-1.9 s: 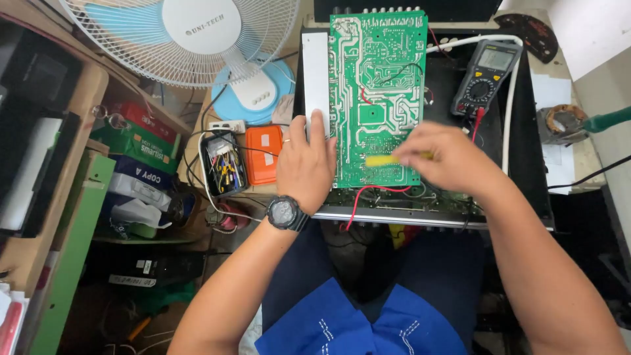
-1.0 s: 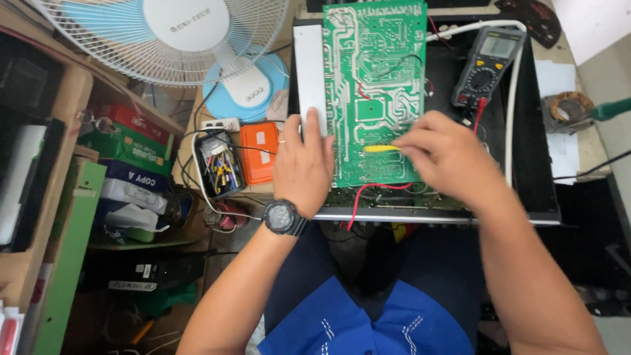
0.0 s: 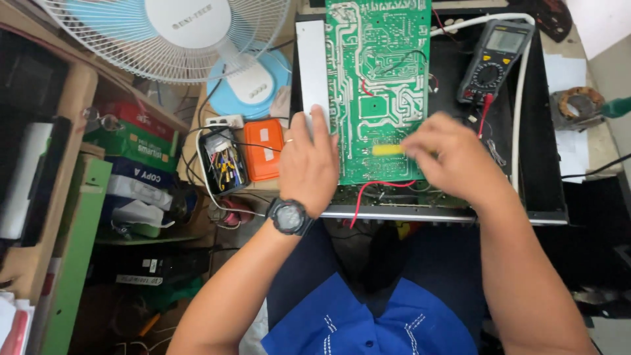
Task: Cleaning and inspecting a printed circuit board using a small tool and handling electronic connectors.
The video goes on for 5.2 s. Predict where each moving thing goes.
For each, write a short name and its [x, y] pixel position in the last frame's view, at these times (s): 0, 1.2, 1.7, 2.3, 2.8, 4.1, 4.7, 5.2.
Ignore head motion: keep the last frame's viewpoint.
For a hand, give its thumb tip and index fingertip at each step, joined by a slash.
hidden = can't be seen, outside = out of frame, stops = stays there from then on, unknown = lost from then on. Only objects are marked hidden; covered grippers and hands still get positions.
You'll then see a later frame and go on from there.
yellow toothbrush: [404, 149] [403, 155] [422, 162] [402, 167] [398, 171] [437, 154] [436, 154] [444, 152]
left hand: [336, 134]/[316, 107] [335, 135]/[316, 108] [331, 138]/[313, 109] [333, 159]/[312, 131] stops
right hand: [410, 153]/[405, 153] [411, 157]/[402, 160] [427, 168]/[420, 158] [408, 172]/[399, 163] [405, 175]/[396, 169] [443, 161]/[440, 146] [441, 159]/[438, 146] [452, 157]/[446, 145]

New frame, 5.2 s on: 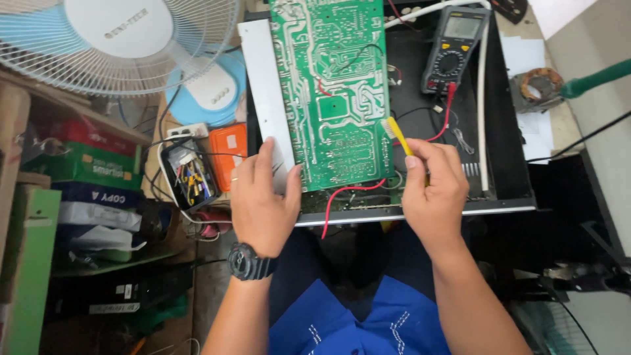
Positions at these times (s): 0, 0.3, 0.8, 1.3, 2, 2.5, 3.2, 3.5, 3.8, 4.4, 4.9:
yellow toothbrush: [407, 150] [407, 149] [402, 152] [400, 153] [389, 154] [370, 174] [355, 177] [353, 180] [353, 179] [357, 175] [346, 182]
right hand: [416, 154]/[408, 142] [417, 155]/[409, 142] [409, 157]/[403, 143] [407, 158]/[400, 143] [395, 158]/[389, 145] [381, 178]/[355, 151] [372, 179]/[344, 141] [375, 184]/[345, 143] [378, 182]/[345, 144] [379, 179]/[344, 143] [368, 188]/[336, 147]

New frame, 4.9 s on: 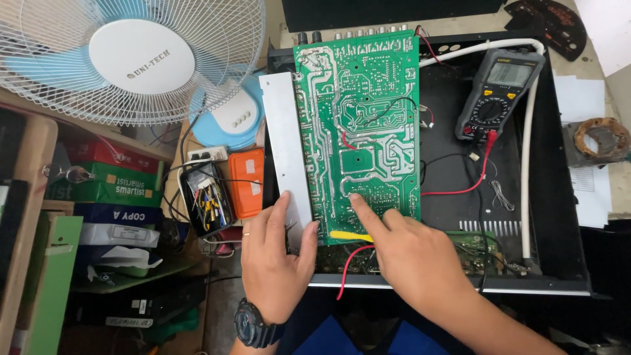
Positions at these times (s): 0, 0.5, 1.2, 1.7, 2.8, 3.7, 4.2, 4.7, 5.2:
yellow toothbrush: [365, 238] [357, 240] [364, 235] [382, 224] [410, 209] [483, 196] [481, 200] [461, 206] [485, 209]
metal tweezers: [291, 227] hidden hidden hidden hidden hidden hidden hidden [179, 254]
left hand: [314, 226]/[286, 195] [313, 225]/[286, 195] [309, 225]/[283, 197] [307, 228]/[281, 198] [295, 228]/[270, 202] [290, 228]/[276, 203] [291, 229]/[277, 204] [233, 244]/[198, 219] [186, 261]/[177, 245]
right hand: [388, 244]/[355, 199] [367, 240]/[353, 196] [382, 239]/[363, 196] [384, 223]/[373, 195] [410, 209]/[401, 197] [480, 197]/[485, 180] [477, 201]/[482, 185] [464, 208]/[463, 194] [492, 189]/[493, 181]

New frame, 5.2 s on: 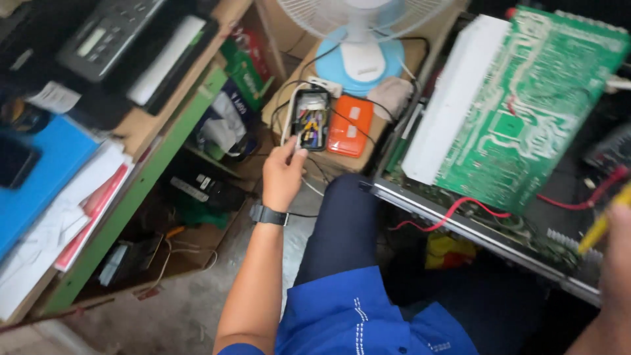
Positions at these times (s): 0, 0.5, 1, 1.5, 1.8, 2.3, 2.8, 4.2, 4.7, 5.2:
yellow toothbrush: [605, 221] [311, 181] [305, 118] [303, 119] [303, 119] hidden hidden hidden hidden hidden
metal tweezers: [298, 144] [279, 154] [271, 152] [297, 135] hidden hidden hidden hidden hidden hidden
left hand: [302, 152]/[297, 137] [281, 163]/[280, 151] [271, 159]/[273, 149] [299, 142]/[296, 138] [310, 129]/[305, 126] [316, 135]/[308, 127] [383, 163]/[385, 152] [512, 227]/[513, 218] [564, 242]/[570, 237] [394, 137]/[404, 125]
right hand: [621, 207]/[619, 204] [315, 184]/[312, 178] [307, 131]/[305, 126] [316, 186]/[312, 180] [323, 193]/[318, 188] [326, 200]/[320, 194] [472, 256]/[467, 250] outside outside [515, 190]/[507, 183]

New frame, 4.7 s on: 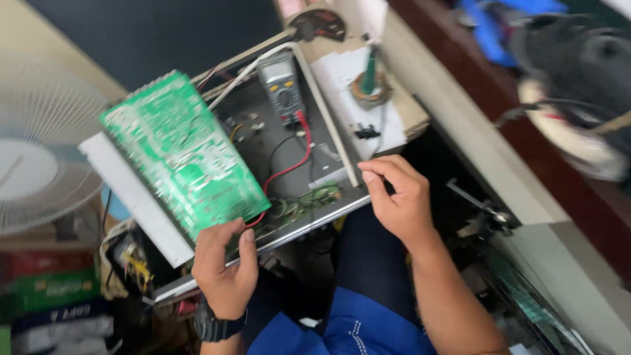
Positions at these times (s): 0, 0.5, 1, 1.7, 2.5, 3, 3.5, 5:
green circuit board with heatsink: [177, 168] [177, 168] [177, 168] [177, 168] [186, 162] [198, 145] [198, 158] [197, 163]
left hand: [244, 231]/[243, 225] [100, 273]/[97, 259] [121, 271]/[115, 262] [143, 241]/[134, 227] [132, 244]/[130, 241] [164, 208]/[152, 199] [164, 205]/[152, 195] [183, 208]/[168, 198]
right hand: [369, 170]/[361, 166] [184, 235]/[173, 237] [112, 216]/[90, 217] [159, 138]/[156, 112] [91, 179]/[81, 135] [105, 158]/[82, 104] [99, 175]/[80, 110] [120, 174]/[95, 117]

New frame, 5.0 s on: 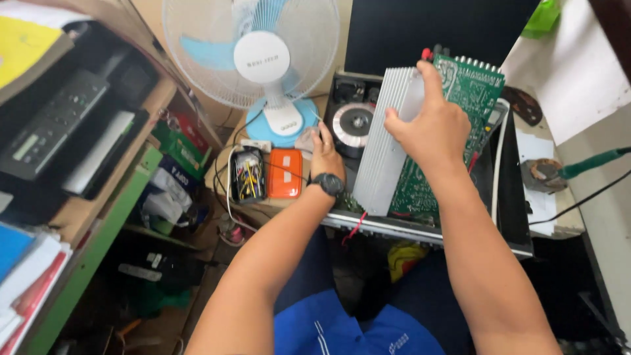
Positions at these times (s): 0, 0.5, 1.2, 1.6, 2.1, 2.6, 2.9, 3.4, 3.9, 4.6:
green circuit board with heatsink: [434, 138] [426, 136] [421, 138] [405, 124] [367, 134] stops
green and silver desoldering pump: hidden hidden [319, 155] [327, 118] [291, 161] [303, 162] [302, 164] [325, 137] [406, 142] [442, 166]
left hand: [338, 161]/[328, 146] [338, 129]/[332, 120] [333, 116]/[328, 113] [330, 84]/[315, 79] [290, 106]/[311, 108] [294, 116]/[313, 116] [296, 121]/[309, 117] [279, 125]/[284, 120] [384, 188]/[371, 176] [356, 173]/[359, 172]
right hand: [392, 111]/[420, 67] [392, 113]/[415, 71] [377, 118]/[400, 71] [358, 100]/[379, 54] [318, 110]/[334, 76] [317, 108]/[334, 80] [313, 107]/[335, 78] [342, 112]/[344, 92] [411, 143]/[397, 125] [491, 156]/[425, 182]

